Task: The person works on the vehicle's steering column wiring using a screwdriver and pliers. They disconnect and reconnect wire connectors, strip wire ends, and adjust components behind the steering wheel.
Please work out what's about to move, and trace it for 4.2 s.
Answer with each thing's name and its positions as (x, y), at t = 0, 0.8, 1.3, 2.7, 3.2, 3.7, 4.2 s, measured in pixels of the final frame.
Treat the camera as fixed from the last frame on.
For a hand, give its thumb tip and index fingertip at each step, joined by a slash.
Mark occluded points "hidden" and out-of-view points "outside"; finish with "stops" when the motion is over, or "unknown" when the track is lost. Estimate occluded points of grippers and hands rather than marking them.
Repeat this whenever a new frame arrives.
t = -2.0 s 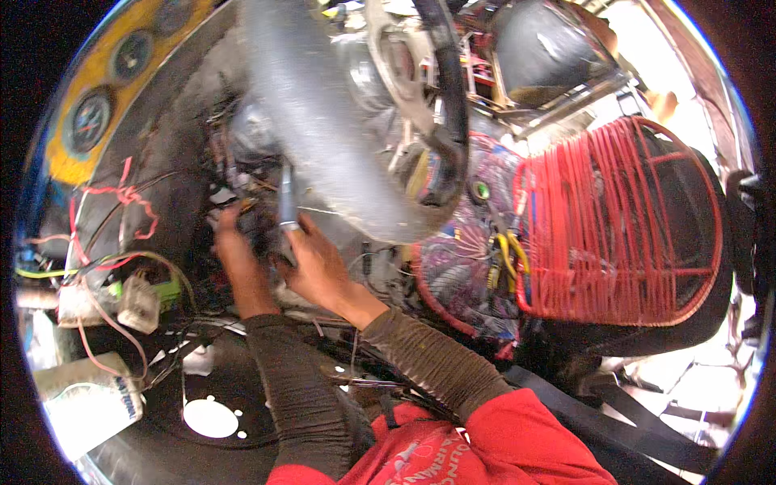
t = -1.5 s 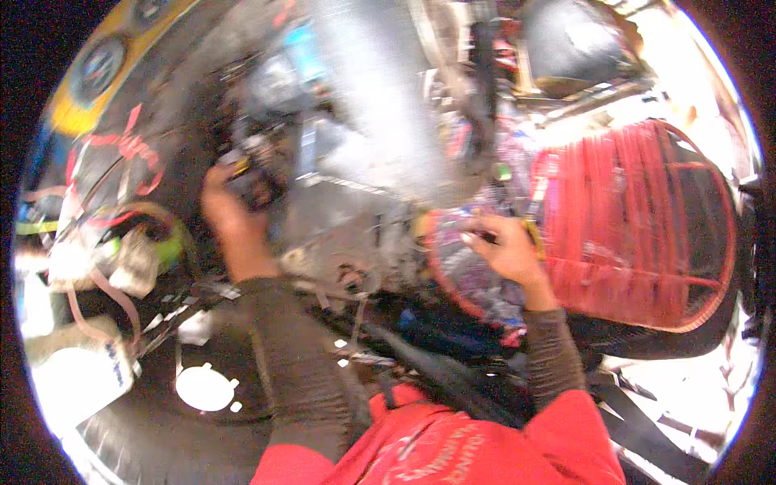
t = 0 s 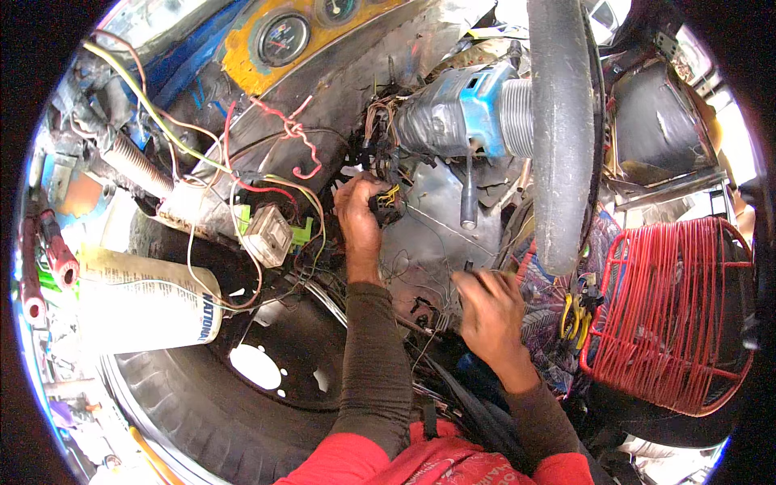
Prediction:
orange and black screwdriver: (468, 269) (416, 214) (421, 211) (419, 211) (419, 212) (599, 273) (576, 299)
left hand: (369, 180)/(382, 187) (386, 183)/(382, 193) (388, 183)/(386, 193) (389, 184)/(386, 193) (391, 185)/(386, 193) (354, 186)/(351, 184) (323, 189)/(324, 198)
right hand: (463, 295)/(454, 273) (425, 225)/(428, 218) (428, 223)/(432, 217) (427, 223)/(432, 218) (432, 220)/(434, 215) (614, 270)/(625, 262) (491, 178)/(482, 174)

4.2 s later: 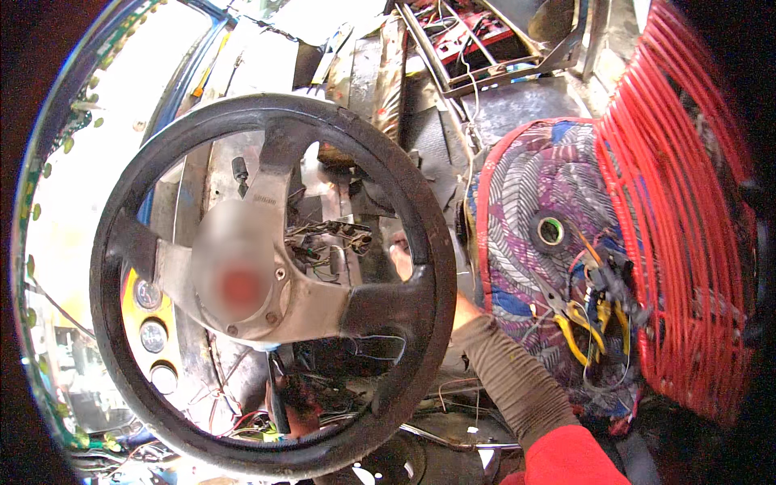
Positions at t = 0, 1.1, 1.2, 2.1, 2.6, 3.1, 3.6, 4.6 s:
metal switch panel with wires: (356, 239) (358, 241) (358, 241) (359, 234) (359, 241) (359, 241) (359, 242) (341, 242)
left hand: (281, 380)/(289, 380) (288, 402)/(286, 401) (288, 401)/(287, 399) (296, 388)/(292, 385) (299, 387)/(296, 383) (313, 387)/(304, 383) (347, 242)/(335, 246) (322, 236)/(323, 234)
right hand: (397, 243)/(394, 241) (370, 264)/(362, 235) (368, 264)/(362, 234) (380, 252)/(367, 223) (317, 212)/(308, 206) (331, 215)/(316, 209) stops

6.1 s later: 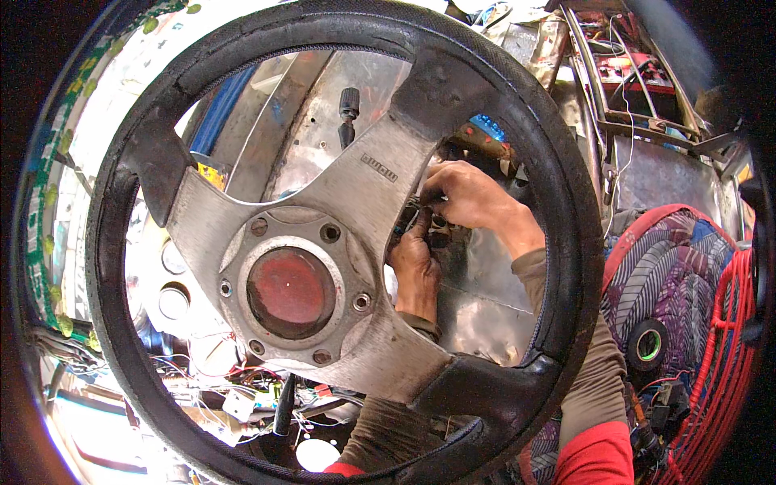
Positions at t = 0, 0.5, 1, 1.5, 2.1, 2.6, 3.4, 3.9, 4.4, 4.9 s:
metal switch panel with wires: (436, 228) (441, 229) (449, 245) (449, 232) (463, 234) (460, 241) (459, 250) (455, 254) (451, 258) (456, 242)
left hand: (423, 212)/(421, 205) (423, 219)/(423, 211) (426, 235)/(426, 222) (420, 224)/(428, 215) (426, 227)/(435, 218) (437, 228)/(439, 220) (433, 243)/(441, 233) (417, 244)/(436, 236) (431, 248)/(444, 241) (425, 235)/(428, 216)
right hand: (436, 204)/(426, 195) (441, 191)/(427, 177) (456, 228)/(448, 218) (457, 215)/(457, 209) (470, 209)/(462, 195) (442, 216)/(447, 206) (479, 258)/(476, 247) (480, 215)/(476, 213) (472, 222)/(459, 212) (480, 220)/(474, 180)

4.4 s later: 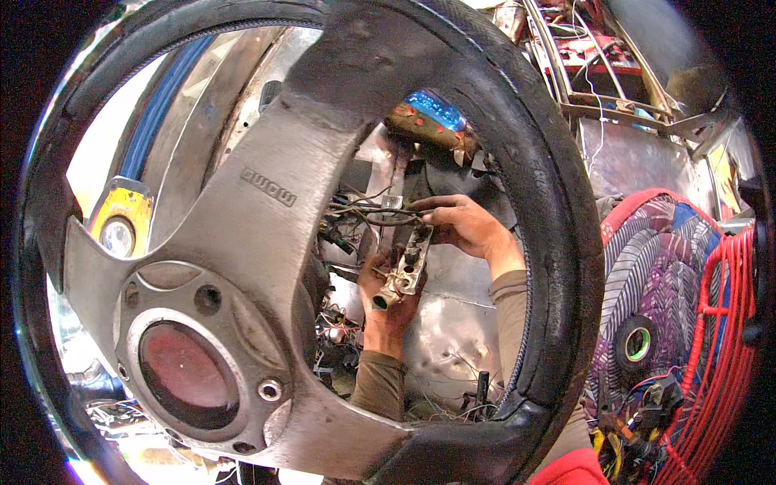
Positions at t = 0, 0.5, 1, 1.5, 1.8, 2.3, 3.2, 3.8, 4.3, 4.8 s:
metal switch panel with wires: (407, 261) (411, 244) (412, 241) (421, 224) (435, 195) (439, 190) (436, 185) (436, 191) stops
left hand: (384, 252)/(398, 243) (376, 239)/(378, 218) (379, 235)/(388, 217) (426, 265)/(420, 239) (417, 189)/(412, 180) (426, 178)/(421, 178) (427, 184)/(419, 180) (430, 182)/(421, 173) stops
right hand: (428, 221)/(412, 211) (436, 218)/(427, 175) (436, 217)/(426, 174) (432, 219)/(429, 169) (431, 211)/(436, 171) (443, 198)/(441, 169) (433, 196)/(432, 165) (441, 192)/(432, 179) stops

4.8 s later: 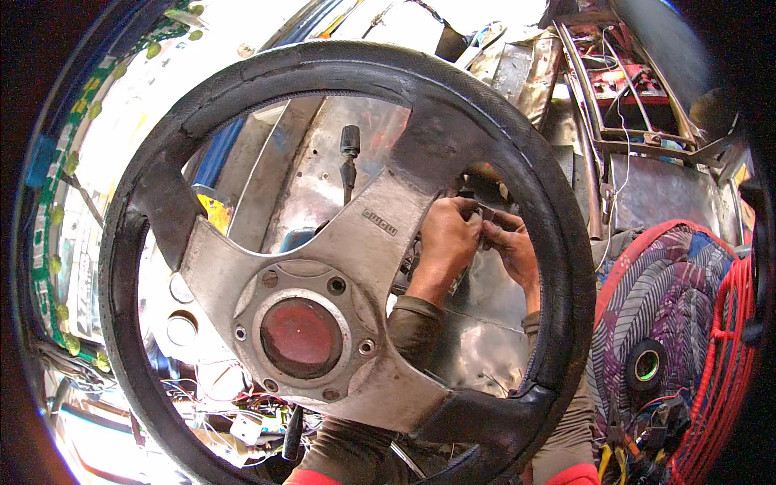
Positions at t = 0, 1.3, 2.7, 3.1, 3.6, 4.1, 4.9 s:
metal switch panel with wires: (481, 224) (483, 220) (472, 238) (473, 238) (479, 221) (484, 219) (474, 225)
right hand: (484, 225)/(478, 213) (482, 225)/(478, 210) (486, 219)/(479, 215) (486, 220)/(481, 212) (485, 218)/(484, 200) (484, 218)/(486, 194) (485, 213)/(482, 198)

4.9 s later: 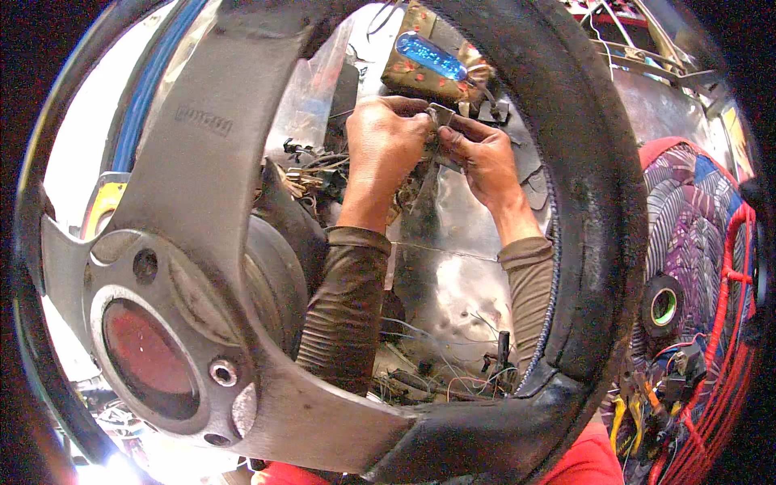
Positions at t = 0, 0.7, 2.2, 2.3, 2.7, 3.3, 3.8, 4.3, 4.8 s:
metal switch panel with wires: (432, 145) (424, 163) (420, 171) (420, 171) (428, 172) (435, 170) (428, 170) stops
left hand: (426, 119)/(418, 113) (429, 231)/(394, 200) (423, 207)/(414, 187) (424, 207)/(413, 186) (434, 212)/(417, 183) (415, 175)/(422, 197) (408, 178)/(424, 181) (408, 171)/(421, 185) (400, 169)/(421, 185)
right hand: (444, 131)/(438, 116) (453, 122)/(444, 118) (445, 185)/(439, 185) (445, 184)/(440, 187) (438, 187)/(440, 186) (441, 188)/(447, 189) (439, 196)/(440, 188) (438, 193)/(439, 181) (429, 194)/(434, 184)

